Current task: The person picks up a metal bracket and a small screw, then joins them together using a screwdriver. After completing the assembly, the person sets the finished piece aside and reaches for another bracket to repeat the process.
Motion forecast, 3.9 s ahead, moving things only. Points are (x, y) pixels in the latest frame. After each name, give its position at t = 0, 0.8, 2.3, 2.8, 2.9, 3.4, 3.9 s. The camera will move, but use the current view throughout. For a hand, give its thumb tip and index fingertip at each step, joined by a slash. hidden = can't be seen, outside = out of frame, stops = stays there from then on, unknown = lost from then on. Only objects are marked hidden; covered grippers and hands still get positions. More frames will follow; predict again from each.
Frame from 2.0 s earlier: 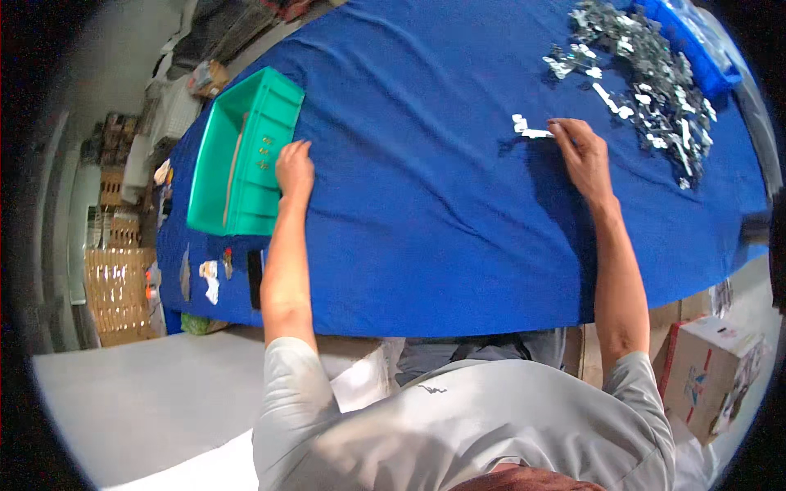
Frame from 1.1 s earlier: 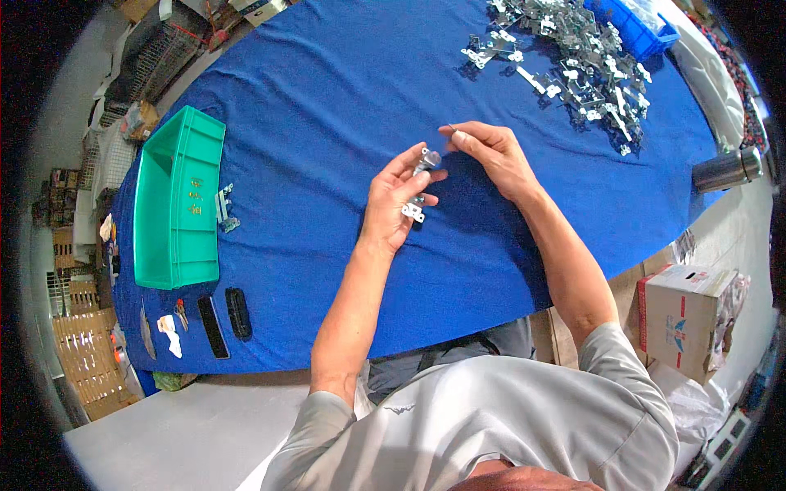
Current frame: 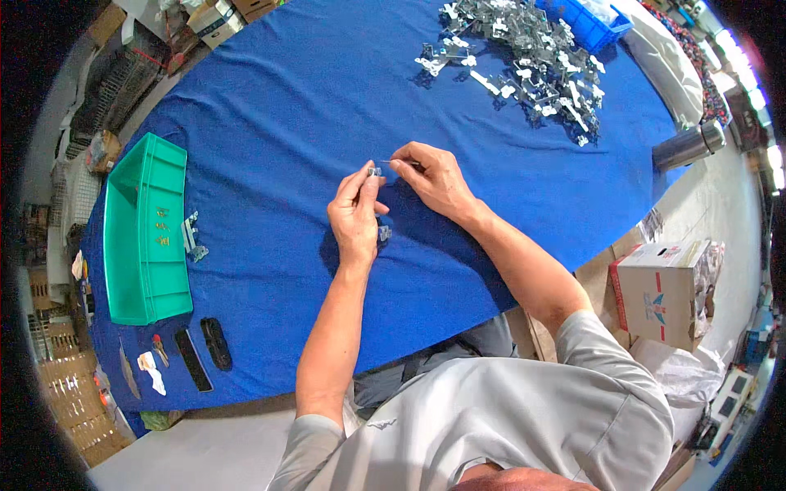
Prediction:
metal hinge bracket: (379, 204) (366, 211) stops
small thin metal screwdriver: (393, 161) (393, 169) (376, 173) (382, 172) (378, 173) hidden hidden
left hand: (377, 179)/(372, 164) (362, 179)/(358, 168) stops
right hand: (396, 165)/(398, 161) (390, 174)/(394, 167) (380, 179)/(385, 172) (378, 179)/(384, 171) (377, 179)/(385, 173) (376, 178)/(395, 179) (377, 178)/(389, 174)

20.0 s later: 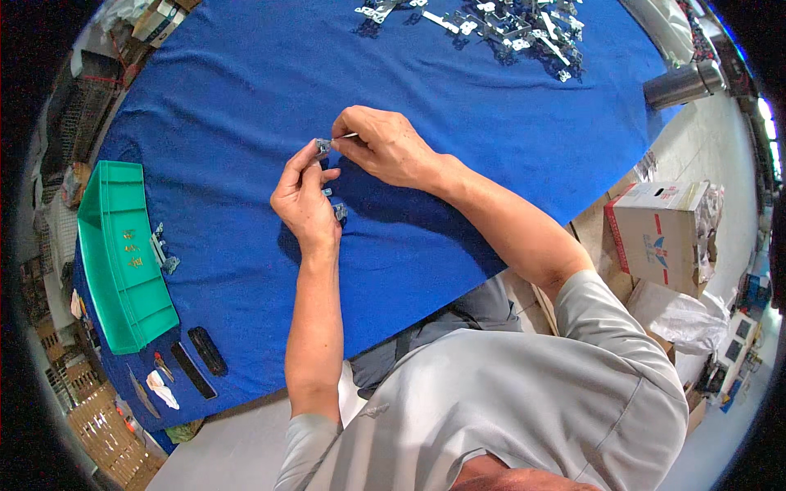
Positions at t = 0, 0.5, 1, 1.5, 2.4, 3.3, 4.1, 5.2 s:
metal hinge bracket: (327, 188) (328, 188) (325, 189) (326, 189) (328, 188) (311, 190) stops
small thin metal screwdriver: (345, 136) (347, 133) (348, 134) (346, 136) (348, 136) (329, 140) (321, 139) (321, 140)
right hand: (339, 143)/(344, 134) (340, 142)/(346, 131) (341, 143)/(346, 133) (340, 143)/(346, 133) (341, 142)/(347, 134) (323, 147)/(340, 141) stops

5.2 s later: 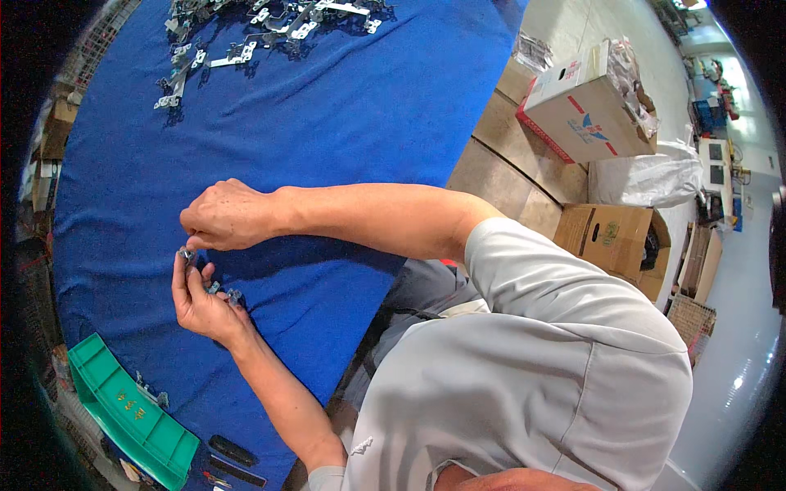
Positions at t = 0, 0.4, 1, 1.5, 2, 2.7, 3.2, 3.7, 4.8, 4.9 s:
right hand: (194, 252)/(206, 231) (193, 251)/(200, 232) (190, 253)/(203, 232) (198, 246)/(208, 230) (203, 238)/(201, 227) (202, 242)/(199, 231) stops

